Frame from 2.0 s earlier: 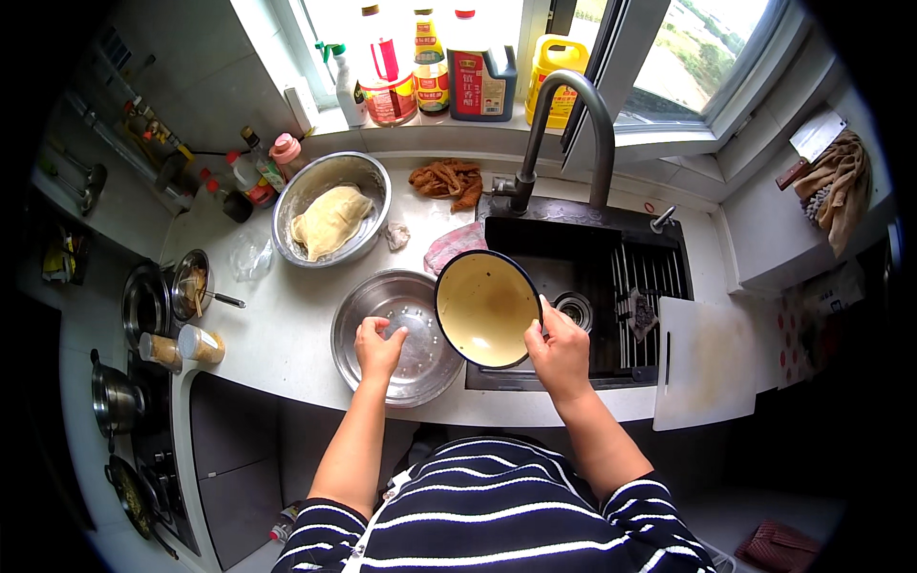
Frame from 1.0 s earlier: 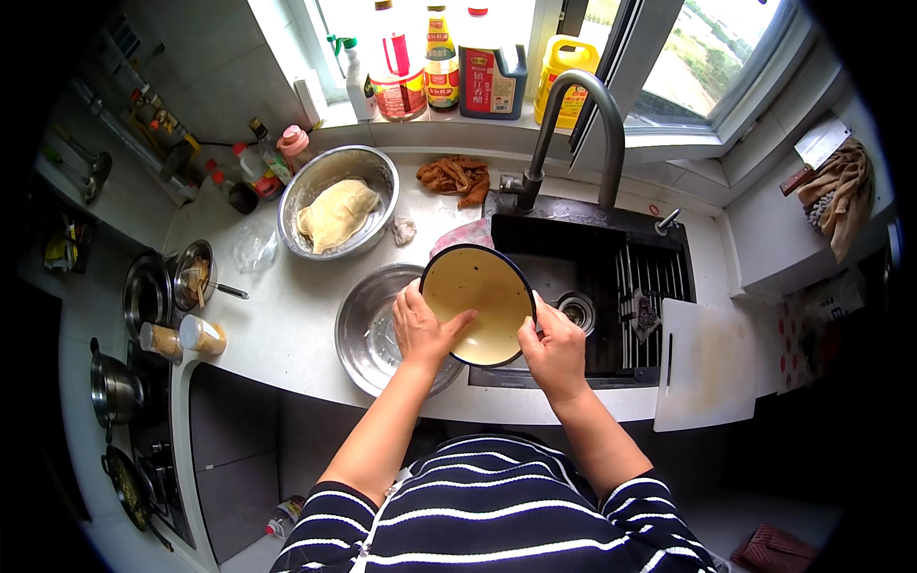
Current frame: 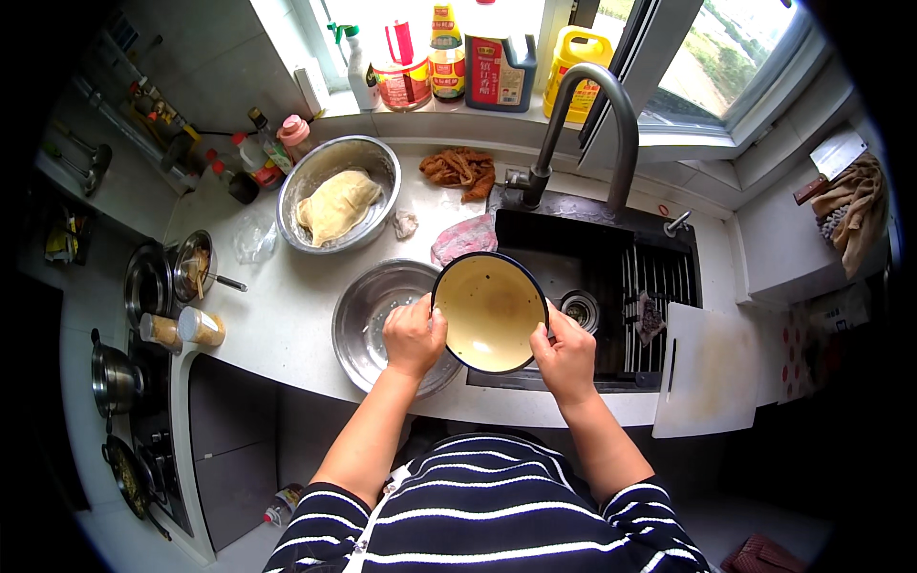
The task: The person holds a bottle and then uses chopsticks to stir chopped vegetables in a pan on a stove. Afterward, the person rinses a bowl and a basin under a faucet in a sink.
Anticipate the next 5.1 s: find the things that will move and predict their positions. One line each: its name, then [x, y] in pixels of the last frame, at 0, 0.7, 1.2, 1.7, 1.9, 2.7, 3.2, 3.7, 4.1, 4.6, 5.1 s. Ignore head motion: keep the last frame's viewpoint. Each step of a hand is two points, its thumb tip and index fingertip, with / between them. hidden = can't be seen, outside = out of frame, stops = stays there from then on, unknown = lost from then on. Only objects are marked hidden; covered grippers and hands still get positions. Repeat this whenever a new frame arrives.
cream enamel bowl with dark rim: [490, 312] [550, 295] [542, 326] stops
empty stainless steel basin: [396, 328] [396, 328] [396, 328] [405, 327] [429, 292] [574, 275] [602, 303] [615, 326] [607, 335] [577, 309] [557, 302]
left hand: [440, 309]/[432, 302] [395, 319]/[390, 315] [377, 337]/[374, 336] [342, 352]/[334, 342] [351, 325]/[342, 314] [422, 301]/[399, 303] [432, 315]/[409, 314] [435, 333]/[416, 336] [426, 340]/[411, 349] [427, 323]/[409, 328] [456, 319]/[443, 329]
right hand: [541, 328]/[544, 300] [581, 312]/[575, 313] [557, 336]/[558, 336] [474, 323]/[472, 310] [510, 302]/[509, 286] [622, 299]/[635, 296] [640, 306]/[651, 301] [642, 310]/[651, 302] [636, 311]/[646, 303] [624, 298]/[636, 299] [640, 296]/[658, 289]

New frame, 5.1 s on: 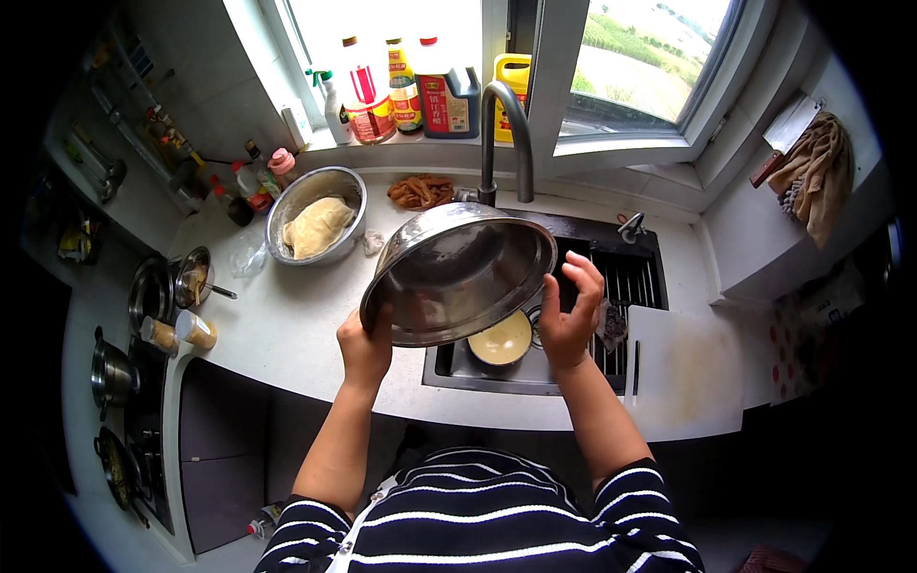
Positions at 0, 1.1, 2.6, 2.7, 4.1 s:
empty stainless steel basin: [458, 275] [400, 240] [379, 285] [377, 291] [258, 349]
left hand: [390, 303]/[384, 316] [353, 289]/[362, 310] [353, 335]/[368, 347] [351, 340]/[366, 353] [269, 380]/[288, 395]
right hand: [554, 275]/[567, 265] [534, 320]/[535, 316] [493, 285]/[511, 249] [499, 283]/[519, 247] [328, 329]/[332, 335]

